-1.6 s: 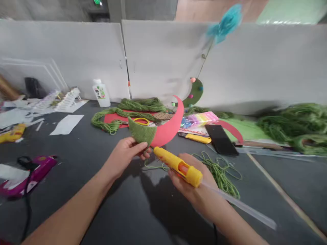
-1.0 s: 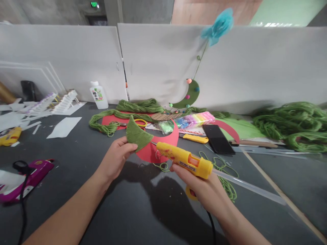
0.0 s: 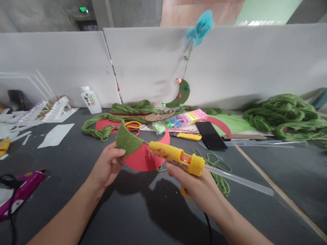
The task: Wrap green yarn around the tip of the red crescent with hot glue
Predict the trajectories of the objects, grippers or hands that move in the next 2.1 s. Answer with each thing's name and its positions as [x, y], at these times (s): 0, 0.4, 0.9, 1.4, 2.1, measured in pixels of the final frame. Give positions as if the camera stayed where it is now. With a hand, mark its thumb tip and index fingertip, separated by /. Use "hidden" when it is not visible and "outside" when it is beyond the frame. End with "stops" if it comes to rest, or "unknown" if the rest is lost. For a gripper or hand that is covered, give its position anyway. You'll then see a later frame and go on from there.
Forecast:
red crescent partly wrapped in green yarn: [141, 156] [140, 156] [141, 156] [140, 151] [141, 148]
yellow hot glue gun: [179, 159] [179, 159] [177, 161] [172, 167] [170, 171]
right hand: [167, 162]/[167, 171] [166, 162]/[163, 168] [166, 165]/[164, 175] [160, 172]/[158, 177] [159, 173]/[160, 180]

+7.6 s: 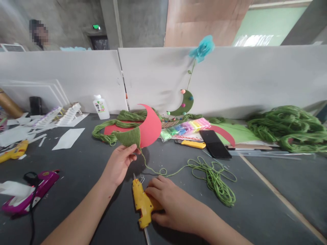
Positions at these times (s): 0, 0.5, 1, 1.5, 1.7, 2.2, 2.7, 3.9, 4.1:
red crescent partly wrapped in green yarn: [145, 134] [149, 134] [149, 150] [152, 157] [154, 159] [158, 164] [158, 154] [155, 157] [155, 157]
loose green yarn strand: [216, 180] [214, 180] [212, 176] [214, 174] [216, 170] [221, 170] [221, 170] [215, 175] [215, 174]
left hand: [138, 145]/[136, 145] [141, 148]/[141, 151] [147, 154]/[151, 150] [146, 157]/[150, 150] [145, 159]/[150, 151] [147, 158]/[153, 151] [147, 153]/[145, 152] [141, 150]/[139, 151] [143, 151]/[141, 151]
right hand: [153, 214]/[146, 201] [141, 165]/[140, 160] [155, 155]/[153, 158] [160, 155]/[160, 157] [163, 152]/[164, 152] [165, 153]/[166, 156] [166, 149]/[169, 151] [160, 153]/[163, 154] [163, 153]/[164, 154]

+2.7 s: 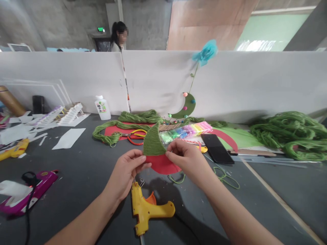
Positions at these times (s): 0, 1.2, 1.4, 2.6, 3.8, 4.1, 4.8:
red crescent partly wrapped in green yarn: [158, 158] [155, 160] [156, 161] [162, 160] [154, 164] [155, 162] [156, 162]
loose green yarn strand: [224, 177] [217, 182] [218, 181] [224, 174] [221, 183] stops
left hand: [148, 156]/[146, 155] [142, 153]/[140, 154] [143, 154]/[142, 154] [131, 149]/[128, 156] [136, 156]/[138, 160] [131, 150]/[137, 149] [141, 153]/[143, 150]
right hand: [167, 153]/[170, 155] [161, 156]/[164, 158] [164, 156]/[165, 158] [168, 154]/[171, 155] [164, 163]/[166, 166] [165, 161]/[168, 163] [166, 159]/[170, 161]

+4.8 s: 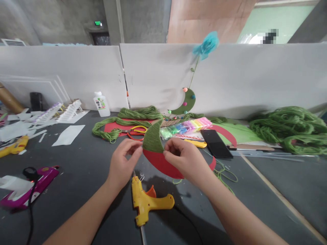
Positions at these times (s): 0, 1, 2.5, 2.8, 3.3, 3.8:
red crescent partly wrapped in green yarn: [156, 157] [161, 164] [152, 167] [155, 171] [155, 174] [156, 161]
loose green yarn strand: [222, 174] [224, 169] [216, 174] [217, 170] [216, 168] [220, 168]
left hand: [141, 148]/[143, 145] [153, 160]/[157, 146] [156, 161]/[154, 155] [155, 159]/[153, 156] [156, 161]/[156, 158] [149, 152]/[150, 146]
right hand: [166, 153]/[169, 155] [167, 154]/[170, 155] [160, 159]/[158, 162] [162, 159]/[157, 159] [160, 160]/[161, 165] [165, 152]/[166, 156]

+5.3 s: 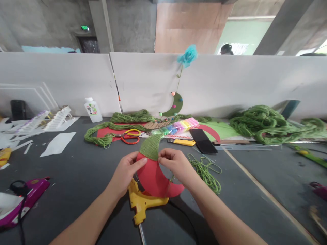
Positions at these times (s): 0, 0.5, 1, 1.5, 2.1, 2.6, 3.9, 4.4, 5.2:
red crescent partly wrapped in green yarn: [151, 173] [156, 169] [153, 171] [149, 152] [144, 140] [148, 160] [129, 136] [144, 147] [151, 149]
yellow hot glue gun: [142, 201] [142, 201] [142, 201] [142, 201] [142, 201] [142, 201] [138, 204] [176, 161] [179, 170]
loose green yarn strand: [205, 172] [209, 171] [206, 172] [204, 168] [206, 171] [198, 172] [194, 162] stops
left hand: [149, 158]/[152, 156] [136, 147]/[135, 150] [142, 151]/[140, 154] [152, 164]/[153, 169] [135, 151]/[140, 161] [128, 153]/[126, 161] [123, 144]/[125, 152] [139, 152]/[139, 161] [143, 156]/[142, 166]
right hand: [160, 159]/[159, 162] [164, 157]/[165, 160] [164, 161]/[163, 164] [160, 161]/[158, 165] [146, 176]/[144, 158] [173, 142]/[173, 147] [153, 209]/[145, 200] [173, 174]/[169, 166] [167, 176]/[168, 181]

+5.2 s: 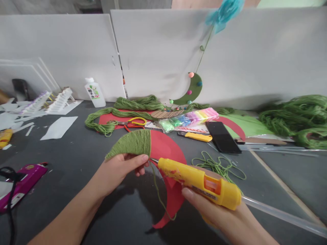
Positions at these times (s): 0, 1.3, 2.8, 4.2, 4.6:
red crescent partly wrapped in green yarn: [159, 146] [162, 147] [163, 148] [164, 151] [158, 169]

